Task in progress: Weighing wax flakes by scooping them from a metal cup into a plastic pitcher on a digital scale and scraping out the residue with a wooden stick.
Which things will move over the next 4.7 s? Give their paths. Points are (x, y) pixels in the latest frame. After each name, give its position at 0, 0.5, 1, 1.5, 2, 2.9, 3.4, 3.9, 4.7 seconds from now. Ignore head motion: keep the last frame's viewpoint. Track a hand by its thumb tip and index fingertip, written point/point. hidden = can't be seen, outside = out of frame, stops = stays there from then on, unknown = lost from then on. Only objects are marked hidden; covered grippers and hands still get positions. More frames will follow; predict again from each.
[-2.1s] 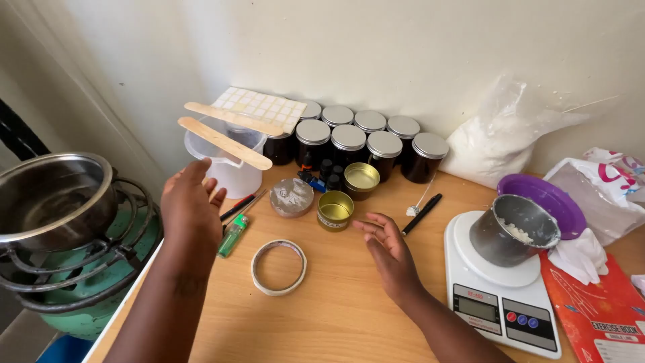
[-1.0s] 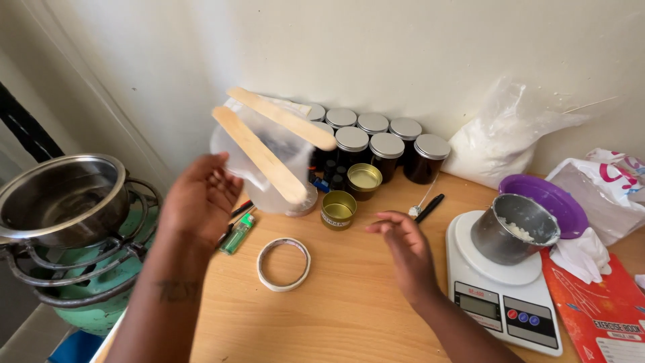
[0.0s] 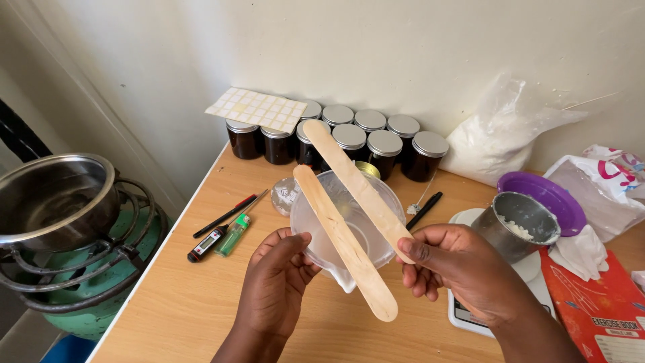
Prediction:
clear plastic pitcher: (348, 224) (357, 235) (404, 312) (349, 236) (327, 208) (323, 209) (360, 243) (366, 243) (368, 236)
flat wooden stick: (360, 190) (376, 211) (434, 295) (422, 142) (343, 193) (368, 159) (379, 126) stops
flat wooden stick: (345, 242) (352, 253) (380, 299) (329, 262) (331, 223) (358, 181) (372, 134) stops
left hand: (305, 236)/(291, 254) (314, 240)/(298, 257) (351, 282)/(334, 288) (292, 240)/(275, 254) (299, 232)/(285, 238) (293, 230)/(278, 238) (314, 246)/(302, 255) (323, 246)/(311, 252) (322, 235)/(325, 232)
right hand: (403, 243)/(406, 265) (427, 222)/(410, 272) (422, 211)/(410, 232) (483, 186)/(484, 190) (394, 233)/(395, 254) (414, 219)/(412, 227) (399, 142)/(401, 146) (407, 141)/(405, 145) (572, 179)/(568, 176)

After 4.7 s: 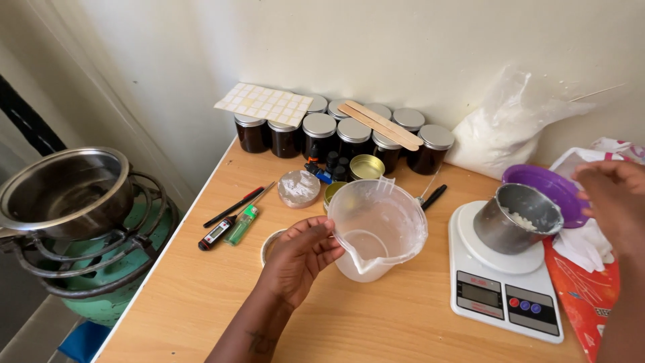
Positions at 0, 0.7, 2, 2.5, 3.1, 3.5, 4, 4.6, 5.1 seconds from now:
clear plastic pitcher: (375, 228) (386, 220) (386, 218) (385, 216) (348, 219) (340, 219) (342, 213) (370, 204) (438, 196)
metal cup with handle: (516, 219) (516, 219) (516, 219) (516, 219) (516, 219) (443, 195) (477, 190) (496, 188) (496, 188)
white digital kitchen scale: (502, 270) (502, 270) (502, 270) (497, 277) (419, 281) stops
left hand: (330, 226)/(333, 223) (363, 247)/(340, 236) (359, 250)/(334, 213) (373, 267)/(333, 207) (314, 214)/(306, 220) (305, 213)/(293, 212) (296, 208)/(285, 210) (318, 190)/(301, 194) (389, 166)/(371, 169)
right hand: (581, 173)/(577, 170) (569, 186)/(561, 214) (573, 227)/(566, 225) (540, 250)/(535, 231) (475, 241)/(475, 208) (493, 209)/(490, 203) (503, 209)/(501, 210) (435, 323)/(433, 326) (440, 322)/(448, 334)

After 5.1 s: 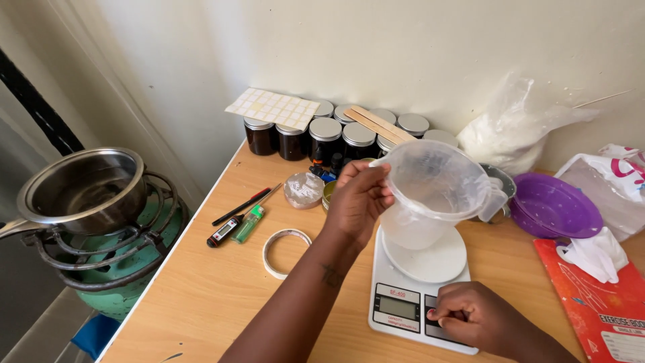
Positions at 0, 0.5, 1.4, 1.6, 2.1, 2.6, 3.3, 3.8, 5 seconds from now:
clear plastic pitcher: (429, 194) (416, 204) stops
metal cup with handle: (499, 186) (499, 186) (499, 186) (499, 186) (494, 177) (486, 134) (452, 143) (456, 138) (445, 145)
left hand: (388, 167)/(370, 170) (379, 169)/(391, 186) (337, 222)/(355, 232) (336, 223)/(356, 235) (339, 223)/(354, 235) (337, 221)/(350, 235) (342, 222)/(354, 236) (343, 223)/(353, 237) (445, 186)/(381, 113)
right hand: (438, 321)/(445, 333) (497, 266)/(481, 263) (472, 260)/(462, 252) (505, 243)/(511, 232) (517, 197)/(511, 198) (526, 167)/(520, 167) (503, 196)/(482, 184) (512, 198)/(487, 187) (510, 196)/(477, 185)

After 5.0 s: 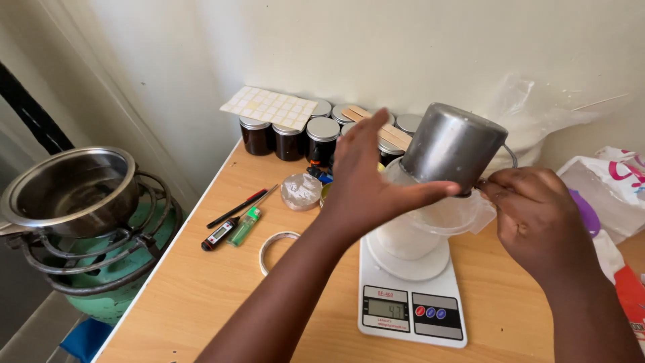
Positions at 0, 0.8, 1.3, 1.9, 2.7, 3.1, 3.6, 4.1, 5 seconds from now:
flat wooden stick: (393, 130) (393, 130) (393, 130) (393, 130) (393, 130) (393, 130) (393, 130) (397, 130) (533, 64)
metal cup with handle: (453, 149) (448, 151) (450, 148) (444, 124) (382, 90) (270, 118) (295, 141) (339, 112) (349, 116)
left hand: (452, 191)/(383, 114) (461, 178)/(420, 125) (458, 181)/(423, 118) (456, 122)/(424, 119) (338, 77)/(395, 99) (226, 125)/(297, 129) (250, 137)/(294, 151) (303, 92)/(330, 112) (308, 103)/(349, 118)
right hand: (514, 200)/(480, 188) (538, 125)/(564, 69) (484, 151)/(527, 68) (522, 141)/(521, 116) (534, 156)/(538, 122) (602, 140)/(598, 132) (427, 146)/(436, 158) (415, 154)/(423, 151) (617, 121)/(610, 101)

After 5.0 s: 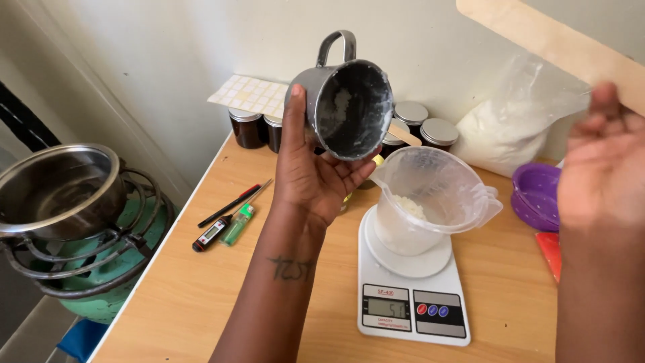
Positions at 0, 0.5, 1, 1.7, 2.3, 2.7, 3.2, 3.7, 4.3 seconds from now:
flat wooden stick: (559, 45) (563, 147) hidden (539, 213) (559, 201) (527, 214) (573, 210) (625, 212) hidden
metal cup with handle: (341, 109) (356, 120) (386, 134) (402, 140) (404, 140) (406, 141) (407, 141) (423, 130) (450, 103)
left hand: (293, 96)/(341, 110) (317, 96)/(347, 105) (348, 103)/(386, 113) (357, 103)/(394, 113) (367, 104)/(393, 107) (386, 111)/(391, 119) (375, 107)/(397, 110) (414, 117)/(404, 118) (469, 95)/(427, 97)
right hand: (636, 108)/(628, 85) outside/(643, 148) (632, 188)/(597, 165) (541, 258)/(557, 244) (523, 240)/(534, 232) (473, 243)/(479, 221) (571, 249)/(583, 228) (578, 231)/(599, 211) (618, 205)/(622, 199)

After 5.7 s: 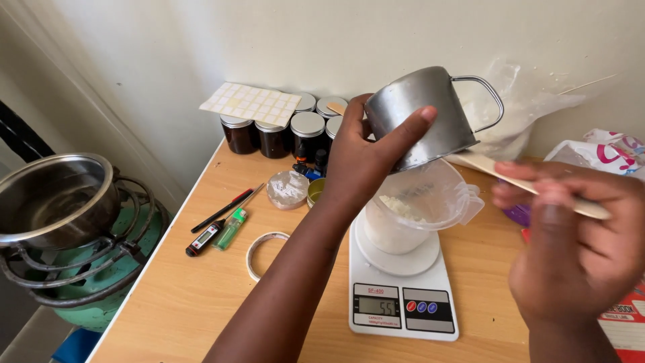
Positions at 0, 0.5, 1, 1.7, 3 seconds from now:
flat wooden stick: (524, 184) (528, 194) (469, 194) hidden (459, 196)
metal cup with handle: (420, 118) (366, 96) (360, 123) (511, 185) (472, 220)
left hand: (428, 113)/(399, 115) (358, 86)/(344, 92) (306, 102)/(363, 103) (408, 155)/(504, 165) (358, 271)/(348, 240)
right hand: (559, 188)/(560, 187) (588, 185)/(576, 193) (519, 158)/(516, 150) (447, 230)/(570, 126) (469, 224)/(470, 202)

